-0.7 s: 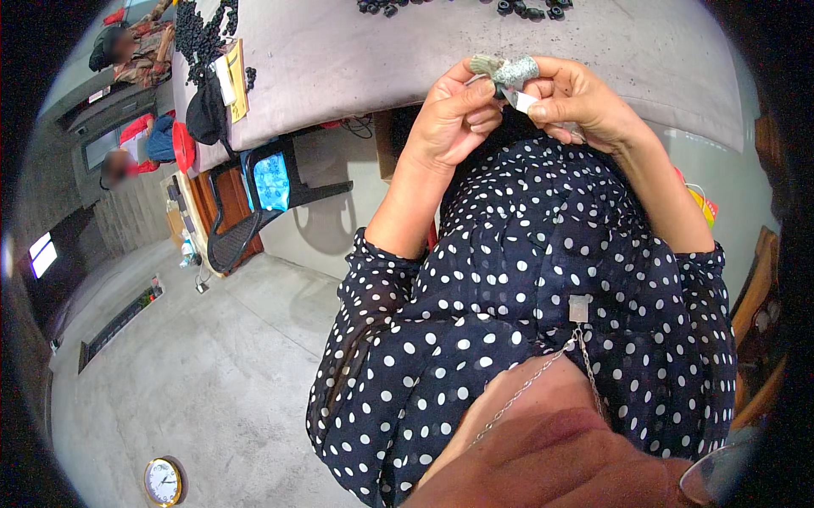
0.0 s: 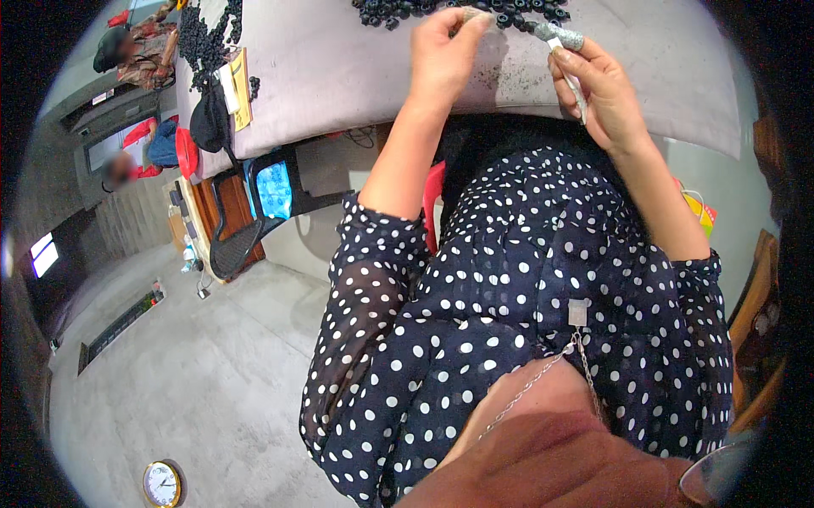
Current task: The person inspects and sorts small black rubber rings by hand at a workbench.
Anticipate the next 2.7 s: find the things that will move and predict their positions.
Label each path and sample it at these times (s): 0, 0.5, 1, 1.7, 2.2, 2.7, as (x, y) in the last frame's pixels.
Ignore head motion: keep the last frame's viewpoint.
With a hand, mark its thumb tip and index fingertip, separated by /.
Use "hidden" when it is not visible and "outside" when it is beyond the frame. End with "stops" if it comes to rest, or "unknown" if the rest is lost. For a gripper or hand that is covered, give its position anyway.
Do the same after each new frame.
small trimming knife with white handle: (563, 66) (550, 64) (533, 72) (524, 99) stops
small black rubber ring: hidden (496, 35) (506, 69) (496, 83) (498, 93) (496, 85)
left hand: (491, 22)/(491, 22) (500, 38)/(490, 30) (491, 72)/(500, 65) (484, 79)/(490, 72) (486, 88)/(493, 75) (482, 83)/(492, 73)
right hand: (562, 51)/(551, 50) (549, 59)/(536, 50) (529, 75)/(520, 54) (523, 103)/(512, 92) (525, 107)/(512, 99) (523, 106)/(506, 87)

